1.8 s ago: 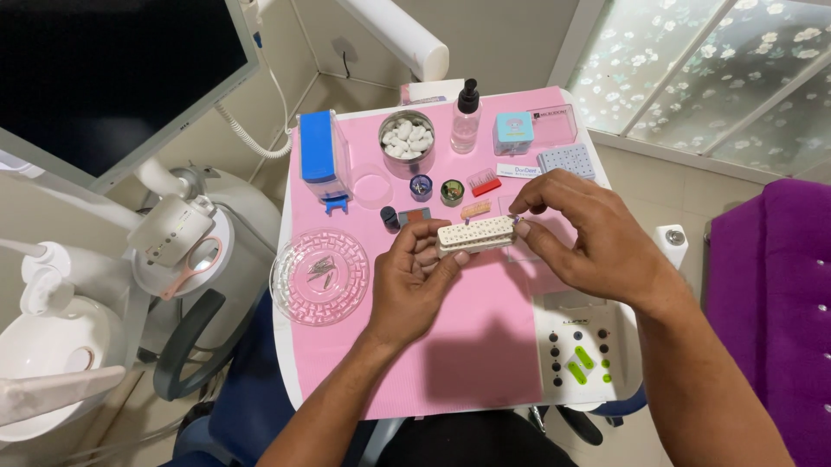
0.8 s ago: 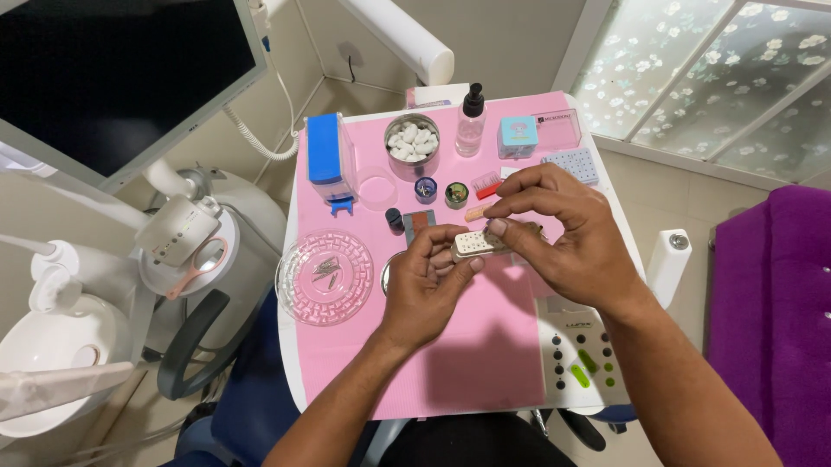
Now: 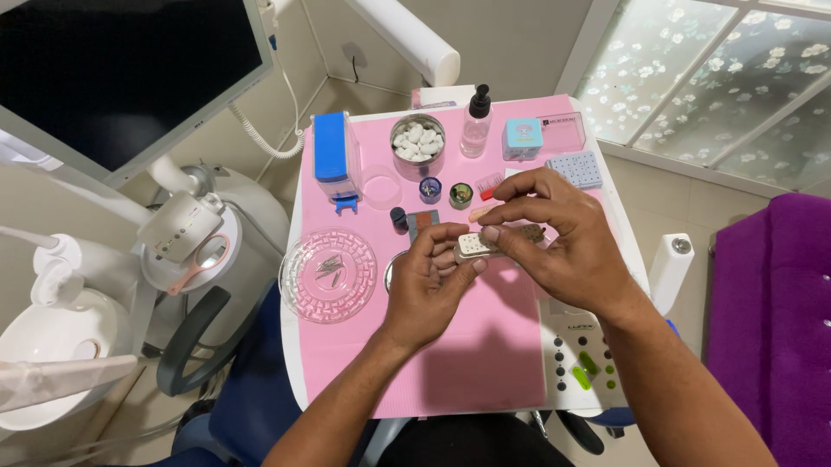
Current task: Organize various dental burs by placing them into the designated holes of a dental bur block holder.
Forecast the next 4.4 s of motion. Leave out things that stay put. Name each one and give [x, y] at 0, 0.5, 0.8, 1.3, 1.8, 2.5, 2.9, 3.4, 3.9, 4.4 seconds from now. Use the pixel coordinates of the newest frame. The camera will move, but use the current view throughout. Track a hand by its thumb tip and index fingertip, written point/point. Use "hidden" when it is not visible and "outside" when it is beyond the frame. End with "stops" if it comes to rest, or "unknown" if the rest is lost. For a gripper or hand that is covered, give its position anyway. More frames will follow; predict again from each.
white perforated bur block: [493, 243] [490, 243] [490, 237] [473, 226] [476, 229] [486, 235] [484, 238] [486, 238] [483, 241] [479, 243]
white-handled dental file: hidden hidden hidden [550, 238] hidden hidden [493, 224] [501, 217] [490, 223] [481, 232]
left hand: [478, 264]/[468, 233] [480, 263]/[468, 228] [474, 261]/[460, 226] [455, 250]/[436, 216] [459, 254]/[438, 216] [467, 257]/[446, 219] [473, 257]/[450, 215] stops
right hand: [493, 236]/[488, 219] [492, 242]/[479, 227] [538, 215]/[522, 200] [570, 237]/[569, 230] [552, 234]/[557, 234] [567, 216]/[570, 207] [510, 236]/[509, 217] [511, 227]/[517, 210] [503, 235]/[512, 218] [494, 237]/[500, 223]

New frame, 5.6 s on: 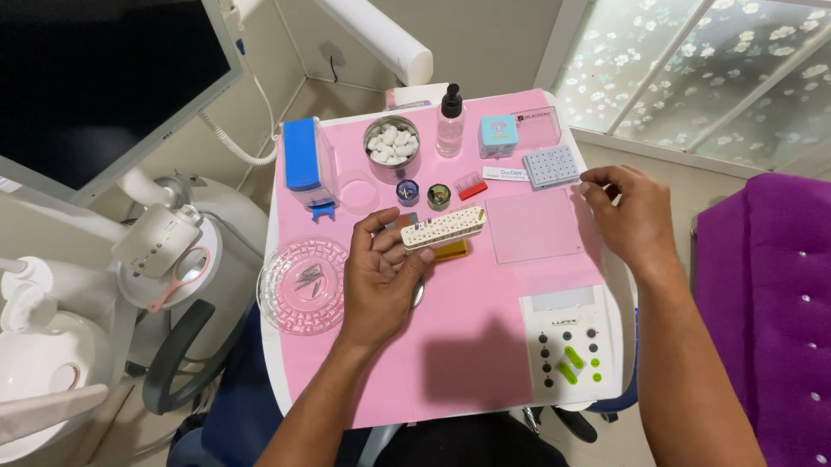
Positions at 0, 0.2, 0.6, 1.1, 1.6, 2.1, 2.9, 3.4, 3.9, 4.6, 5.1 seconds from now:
white perforated bur block: [443, 228] [449, 228] [459, 236] [467, 248] [472, 251] [472, 248] [471, 250] [469, 250] [468, 251] [471, 251] [461, 245]
yellow-handled dental file: [480, 213] [480, 213] [480, 213] [480, 213] [511, 244] [505, 239] [477, 243] [458, 241] [454, 244] [443, 249] [418, 248]
left hand: [428, 252]/[401, 213] [430, 251]/[403, 212] [441, 257]/[416, 216] [446, 268]/[424, 224] [448, 272]/[430, 226] [450, 270]/[426, 222] [457, 269]/[432, 220] [456, 270]/[432, 221] [455, 270]/[432, 221] [457, 271]/[432, 219] [441, 268]/[415, 217]
right hand: [592, 185]/[589, 176] [579, 187]/[578, 178] [542, 191]/[540, 184] [505, 265]/[503, 233] [523, 247]/[521, 240] [519, 238]/[513, 227] [491, 244]/[487, 236] [471, 243]/[469, 228] [465, 245]/[464, 228] [456, 252]/[452, 234] [499, 252]/[497, 209]

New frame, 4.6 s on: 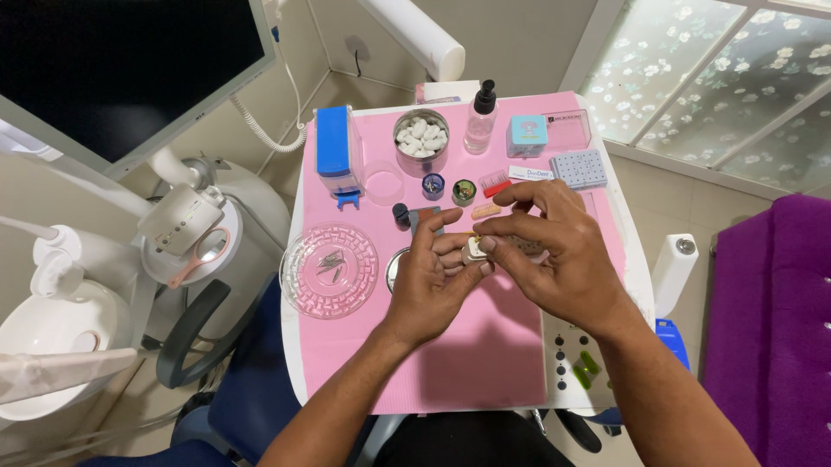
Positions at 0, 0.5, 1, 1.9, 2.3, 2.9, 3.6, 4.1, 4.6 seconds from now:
white perforated bur block: [499, 246] [490, 239] [485, 249] [449, 235] [486, 222] [494, 227] [504, 225] [587, 183] [620, 198]
clear round plastic lid: [383, 184] [383, 184] [383, 184] [383, 184] [383, 184] [383, 184] [390, 181] [493, 251] [599, 311]
yellow-handled dental file: [475, 240] [449, 238] [449, 238] hidden hidden hidden hidden hidden hidden
left hand: [484, 265]/[461, 212] [468, 260]/[445, 208] [460, 271]/[459, 234] [424, 250]/[419, 214] [367, 161]/[298, 118] [357, 163]/[293, 121] [390, 203]/[388, 197] [478, 257]/[464, 251] [567, 322]/[557, 311]
right hand: [488, 245]/[486, 226] [529, 249]/[530, 206] [513, 262]/[509, 244] [467, 250]/[464, 220] [502, 235]/[503, 205] [512, 238]/[512, 212] [521, 235]/[521, 209] [598, 201]/[605, 184] [636, 211]/[646, 188]

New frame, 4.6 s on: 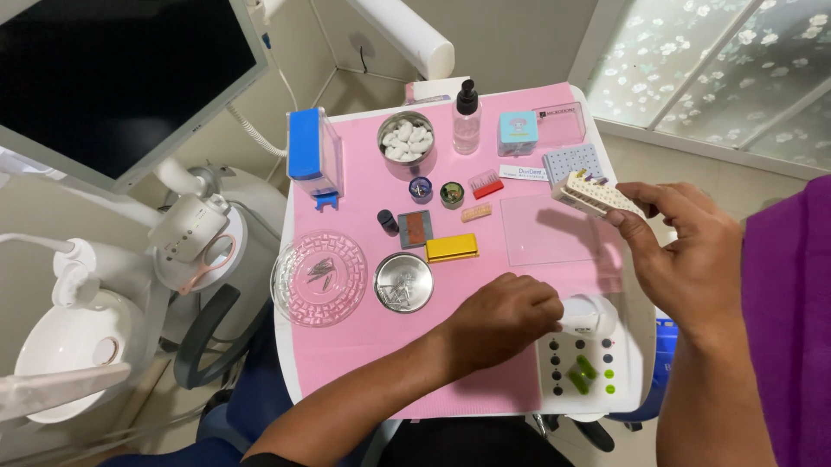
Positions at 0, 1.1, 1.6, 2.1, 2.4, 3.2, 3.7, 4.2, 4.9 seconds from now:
white perforated bur block: [599, 198] [554, 195] [424, 178] [325, 108] [342, 130] [353, 135] [352, 135] [359, 136] [359, 136]
clear dispenser with blue lid: [313, 154] [313, 154] [303, 171] [307, 153] [309, 151] [314, 153] [312, 152] [313, 152] [305, 157]
clear round plastic lid: [583, 315] [563, 234] hidden hidden hidden hidden hidden hidden [553, 231]
left hand: [552, 327]/[541, 317] [548, 264]/[546, 235] [337, 202]/[275, 154] [335, 186]/[278, 138] [335, 184]/[275, 134] [341, 186]/[282, 136] [341, 187]/[282, 134] [346, 188]/[284, 133] [383, 222]/[377, 171]
right hand: [615, 212]/[626, 186] [576, 202]/[585, 175] [467, 175]/[466, 149] [364, 109]/[362, 92] [381, 129]/[375, 116] [387, 129]/[385, 126] [378, 141]/[378, 111] [412, 172]/[409, 128] [426, 148]/[408, 107]

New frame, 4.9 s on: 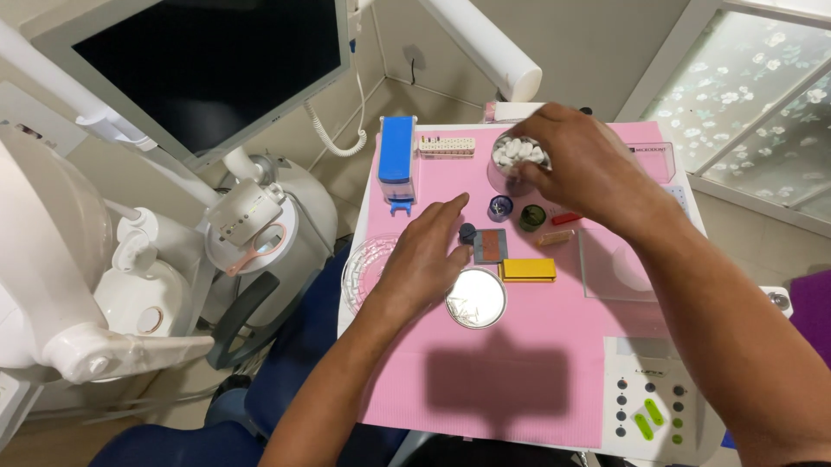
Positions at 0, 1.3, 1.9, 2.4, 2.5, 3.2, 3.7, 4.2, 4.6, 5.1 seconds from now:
shallow round steel dish: [476, 298] [476, 298] [477, 300] [489, 307] [496, 310] [494, 305] [496, 306] [506, 309] [508, 308] [528, 322]
yellow hinged bur holder: [527, 270] [527, 270] [527, 270] [527, 270] [527, 270] [527, 270] [542, 273] [540, 275] [548, 269] [541, 290]
left hand: [464, 238]/[466, 188] [415, 261]/[415, 231] [375, 288]/[368, 271] [443, 316]/[437, 301] [460, 325]/[452, 303] [493, 333]/[465, 290] [492, 345]/[461, 284] [506, 349]/[480, 287] [509, 346]/[485, 286] [523, 307]/[499, 250]
right hand: [520, 174]/[509, 132] [523, 316]/[524, 291] [497, 336]/[499, 328] [516, 339]/[512, 332] [522, 343]/[519, 332] [529, 336]/[520, 324] [558, 286]/[557, 256] [559, 287]/[556, 260] [571, 283]/[570, 257] [561, 299]/[559, 272]

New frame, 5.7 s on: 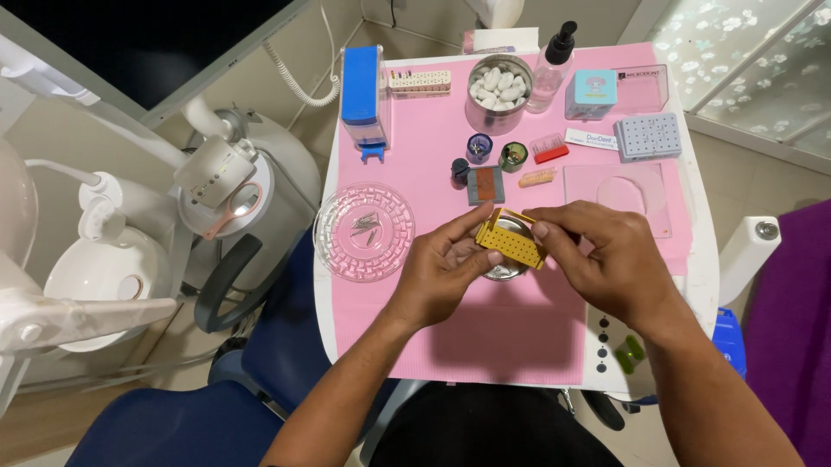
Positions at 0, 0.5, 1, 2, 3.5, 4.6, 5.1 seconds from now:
shallow round steel dish: [504, 261] [504, 261] [504, 261] [523, 227] stops
yellow hinged bur holder: [510, 241] [512, 235] [506, 226] [465, 211] [480, 218] [493, 202] [497, 201]
left hand: [498, 261]/[496, 211] [497, 255]/[490, 215] [482, 246]/[464, 197] [459, 233]/[434, 179] [474, 240]/[453, 187] [482, 226]/[463, 163] [489, 226]/[466, 160]
right hand: [542, 229]/[530, 210] [559, 212]/[517, 222] [537, 235]/[519, 205] [552, 215]/[553, 210] [521, 228]/[524, 228] [560, 195]/[556, 183] [546, 196]/[540, 183]

